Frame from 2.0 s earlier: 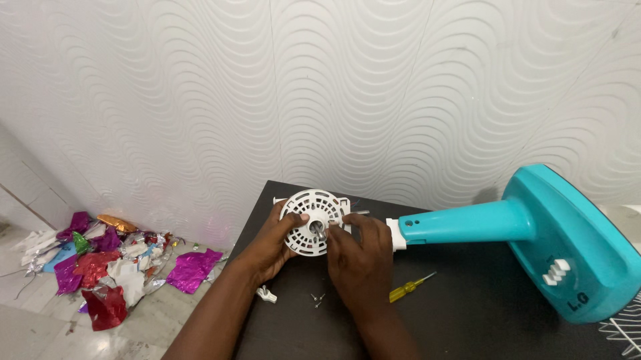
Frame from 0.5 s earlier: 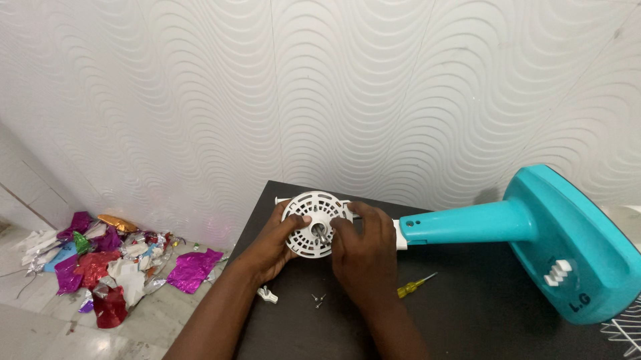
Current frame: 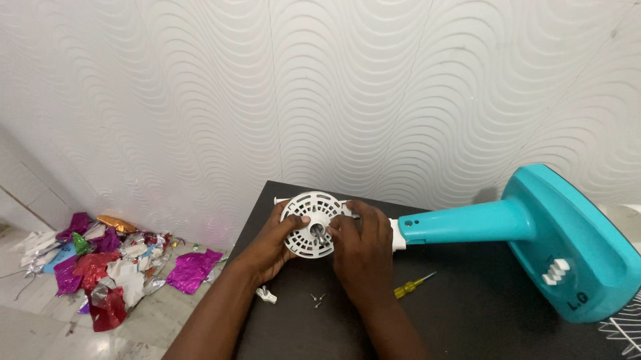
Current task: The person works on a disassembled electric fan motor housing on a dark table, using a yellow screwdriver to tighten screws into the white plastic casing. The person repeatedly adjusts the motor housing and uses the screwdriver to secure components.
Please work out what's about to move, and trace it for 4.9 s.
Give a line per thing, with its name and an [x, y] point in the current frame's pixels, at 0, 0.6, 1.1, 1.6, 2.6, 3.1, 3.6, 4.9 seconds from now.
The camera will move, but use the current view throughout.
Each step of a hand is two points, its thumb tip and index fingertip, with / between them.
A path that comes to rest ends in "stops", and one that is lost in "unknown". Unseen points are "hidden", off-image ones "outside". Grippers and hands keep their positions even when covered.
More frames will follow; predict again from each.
fan motor with round white plastic casing: [314, 224] [315, 224] [314, 224] [314, 224] [311, 220] [304, 214] stops
yellow screwdriver: [411, 287] [411, 287] [411, 287] [411, 287] [411, 287] [394, 301] [356, 289] [349, 233]
left hand: [307, 217]/[300, 202] [308, 217]/[302, 203] [307, 216]/[301, 202] [307, 217]/[302, 202] [305, 214]/[294, 201] [297, 207]/[290, 197] stops
right hand: [328, 228]/[337, 220] [329, 227]/[339, 220] [333, 229]/[337, 220] [330, 235]/[337, 225] [351, 233]/[365, 241] [374, 266]/[399, 273] [345, 277]/[358, 272] [344, 234]/[354, 222]

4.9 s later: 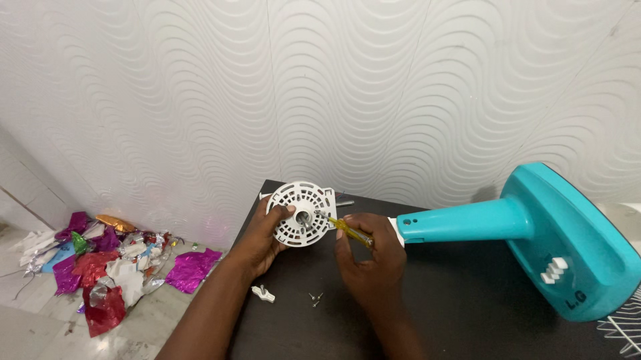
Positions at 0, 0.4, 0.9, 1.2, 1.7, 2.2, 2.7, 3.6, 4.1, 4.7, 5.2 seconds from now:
right hand: [342, 232]/[352, 220] [339, 231]/[352, 219] [334, 231]/[344, 220] [332, 234]/[348, 221] [338, 234]/[354, 231] [341, 228]/[360, 232] [349, 223]/[363, 244] [332, 234]/[353, 239] [334, 236]/[356, 243] [335, 231]/[361, 252] [340, 229]/[356, 231]

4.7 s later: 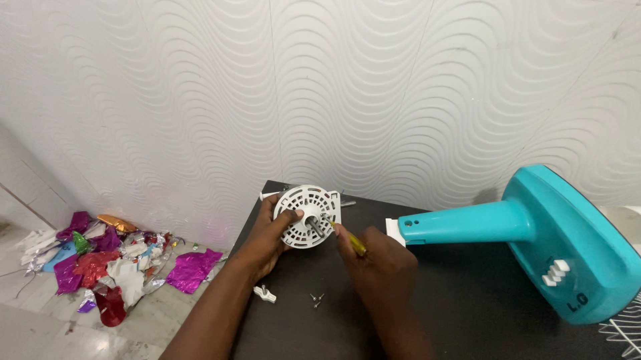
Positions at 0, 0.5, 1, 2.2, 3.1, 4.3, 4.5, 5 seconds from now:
left hand: [300, 211]/[290, 197] [301, 212]/[289, 198] [301, 211]/[289, 198] [306, 217]/[287, 196] [306, 216]/[289, 196] [312, 221]/[299, 198] stops
right hand: [338, 232]/[364, 253] [342, 230]/[358, 232] [336, 235]/[354, 234] [345, 233]/[360, 231] [339, 237]/[354, 243] [348, 235]/[343, 253] [346, 234]/[341, 252] [342, 239]/[348, 244]

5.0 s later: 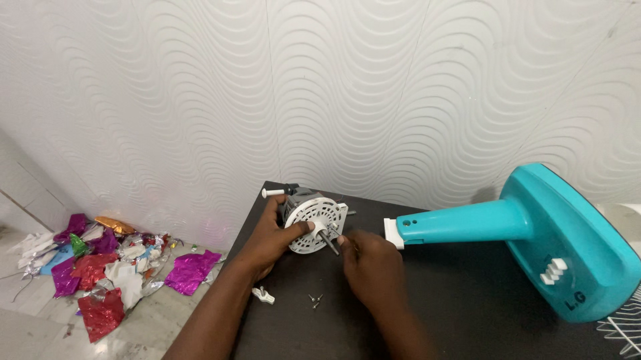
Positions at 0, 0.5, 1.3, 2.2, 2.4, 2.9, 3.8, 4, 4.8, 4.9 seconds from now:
fan motor with round white plastic casing: [312, 220] [312, 218] [313, 216] [314, 216] [313, 214] [308, 210] [313, 215] [315, 215] [324, 215] [326, 216]
yellow screwdriver: [339, 237] [339, 235] [324, 275] [310, 261] [312, 254] [315, 263] [310, 254] [314, 249] [318, 241] [316, 242]
left hand: [310, 224]/[297, 200] [311, 223]/[295, 201] [311, 216]/[288, 198] [298, 202]/[293, 200] [297, 199]/[292, 200] [285, 192]/[302, 201] [294, 197]/[304, 203] [298, 199]/[303, 205] [312, 207]/[302, 206] [317, 212]/[305, 206]
right hand: [341, 239]/[346, 244] [341, 234]/[339, 253] [314, 302]/[323, 288] [314, 268]/[309, 257] [314, 258]/[311, 243] [310, 266]/[310, 246] [312, 257]/[312, 245] [313, 254]/[311, 240] [318, 245]/[321, 230] [318, 248]/[319, 234]

